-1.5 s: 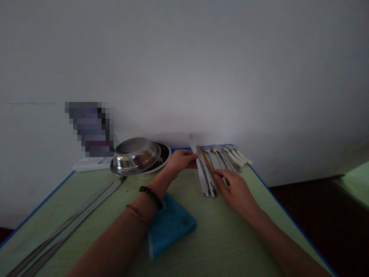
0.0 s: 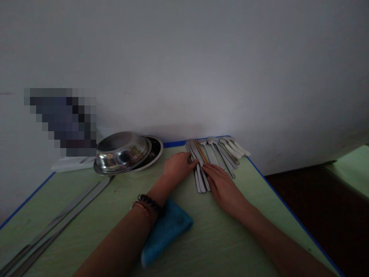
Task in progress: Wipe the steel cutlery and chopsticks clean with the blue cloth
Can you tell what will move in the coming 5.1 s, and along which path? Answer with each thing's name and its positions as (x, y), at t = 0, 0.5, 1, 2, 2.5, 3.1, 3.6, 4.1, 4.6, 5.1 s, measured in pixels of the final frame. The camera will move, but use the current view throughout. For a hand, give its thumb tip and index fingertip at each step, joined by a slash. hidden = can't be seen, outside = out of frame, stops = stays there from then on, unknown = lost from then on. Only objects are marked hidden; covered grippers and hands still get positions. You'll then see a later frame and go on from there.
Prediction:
left hand: (198, 160)/(192, 158) (198, 162)/(190, 155) (192, 164)/(184, 166) (197, 161)/(189, 166) (199, 162)/(192, 166) (198, 161)/(190, 167) (196, 161)/(189, 166) (192, 164)/(184, 167) (196, 170)/(186, 176) (195, 182)/(191, 160)
right hand: (210, 178)/(201, 167) (209, 179)/(201, 167) (206, 180)/(201, 167) (204, 181)/(201, 168) (208, 178)/(201, 164) (204, 181)/(201, 167) stops

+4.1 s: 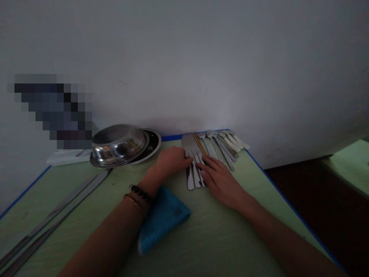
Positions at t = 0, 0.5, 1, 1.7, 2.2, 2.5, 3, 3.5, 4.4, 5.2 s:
blue cloth: (163, 219) (163, 219) (163, 219) (163, 219) (163, 219) (163, 219) (163, 219) (126, 203) (163, 175) (126, 145)
steel table knife: (189, 163) (190, 163) (189, 163) (191, 162) (189, 163) (183, 171) stops
steel table knife: (44, 219) (44, 219) (44, 219) (44, 219) (44, 219) (44, 219) (44, 219) (52, 220) (96, 173) (161, 136)
bunch of steel table knives: (197, 163) (197, 163) (196, 163) (198, 161) (196, 163) (194, 171) stops
left hand: (191, 157)/(183, 161) (194, 163)/(184, 169) (194, 175)/(190, 154) (194, 171)/(192, 149) (192, 165)/(189, 146) (186, 160)/(188, 155) (67, 205)/(53, 207) (47, 219)/(29, 226) (57, 159)/(86, 153) (146, 113)/(151, 118)
right hand: (201, 175)/(197, 164) (201, 176)/(199, 162) (201, 176)/(199, 161) (202, 175)/(197, 162) (202, 171)/(199, 158) (197, 181)/(191, 172) (150, 226)/(142, 215) (152, 214)/(143, 205) (177, 137)/(178, 138) (143, 100)/(150, 103)

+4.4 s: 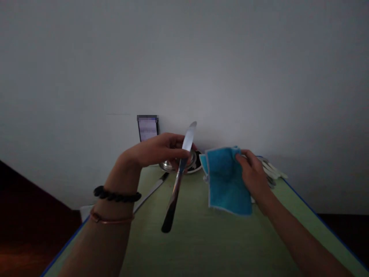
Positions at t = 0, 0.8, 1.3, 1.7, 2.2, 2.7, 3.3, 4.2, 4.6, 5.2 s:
blue cloth: (227, 180) (222, 158) (229, 168) (266, 171) (259, 185) (259, 187) (259, 189) (255, 184) stops
steel table knife: (180, 171) (222, 153) (222, 142) (223, 146) (218, 176) stops
left hand: (192, 157)/(195, 157) (227, 139)/(227, 142) (232, 133)/(226, 130) (222, 133)/(222, 142) (224, 168)/(215, 181) (223, 166)/(217, 179) (225, 166)/(222, 178) (214, 165)/(210, 175) stops
right hand: (236, 155)/(234, 156) (229, 133)/(228, 133) (228, 154)/(220, 155) (244, 150)/(242, 159) (232, 172)/(232, 174) (232, 171)/(229, 172) (231, 171)/(232, 176) (232, 170)/(228, 171) (231, 171)/(230, 173) (230, 172)/(231, 175)

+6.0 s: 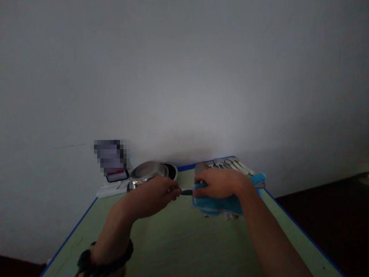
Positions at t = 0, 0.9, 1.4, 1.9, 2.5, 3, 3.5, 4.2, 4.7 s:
blue cloth: (222, 202) (218, 203) (218, 199) (216, 202) stops
left hand: (181, 191)/(177, 202) (182, 190)/(179, 203) (162, 188)/(160, 199) (178, 192)/(175, 202) (186, 193)/(180, 201) stops

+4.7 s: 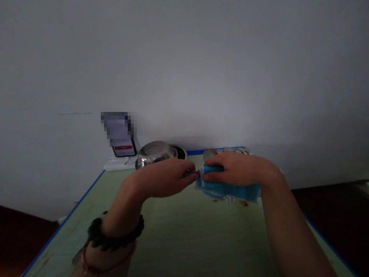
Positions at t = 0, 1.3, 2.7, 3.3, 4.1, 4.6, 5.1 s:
blue cloth: (227, 187) (228, 188) (228, 188) (232, 185) (236, 186) (233, 190) (236, 186)
steel table knife: (197, 173) (198, 173) (197, 173) (204, 172) (208, 172) (200, 173) (206, 171)
left hand: (200, 176)/(191, 184) (200, 176)/(192, 183) (199, 177)/(188, 186) (193, 174)/(176, 185) (176, 172)/(168, 181) (194, 175)/(187, 184) (178, 173)/(173, 181)
right hand: (204, 178)/(208, 178) (204, 178)/(209, 178) (205, 178)/(205, 175) (212, 174)/(212, 171) (217, 178)/(214, 172) (205, 176)/(207, 174) (214, 178)/(212, 171)

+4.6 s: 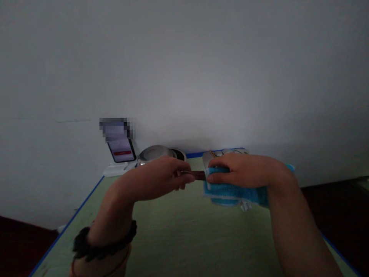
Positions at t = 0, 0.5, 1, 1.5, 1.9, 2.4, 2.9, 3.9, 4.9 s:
blue cloth: (236, 192) (239, 187) (232, 184) (228, 180) (223, 184) (222, 169) (186, 162) (225, 185) (222, 189)
steel table knife: (202, 175) (207, 172) (201, 165) (199, 149) (189, 149) (183, 154) (166, 142) (193, 154) (188, 161)
left hand: (196, 177)/(188, 187) (179, 176)/(174, 184) (184, 160)/(182, 173) (168, 133)/(170, 146) (187, 140)/(187, 155) (175, 139)/(175, 147) unknown
right hand: (207, 178)/(208, 176) (216, 179)/(214, 173) (210, 174)/(208, 170) (206, 158)/(211, 164) (199, 174)/(200, 155) (215, 147)/(222, 158) (201, 175)/(193, 170) (213, 169)/(212, 169) (206, 169)/(203, 165)

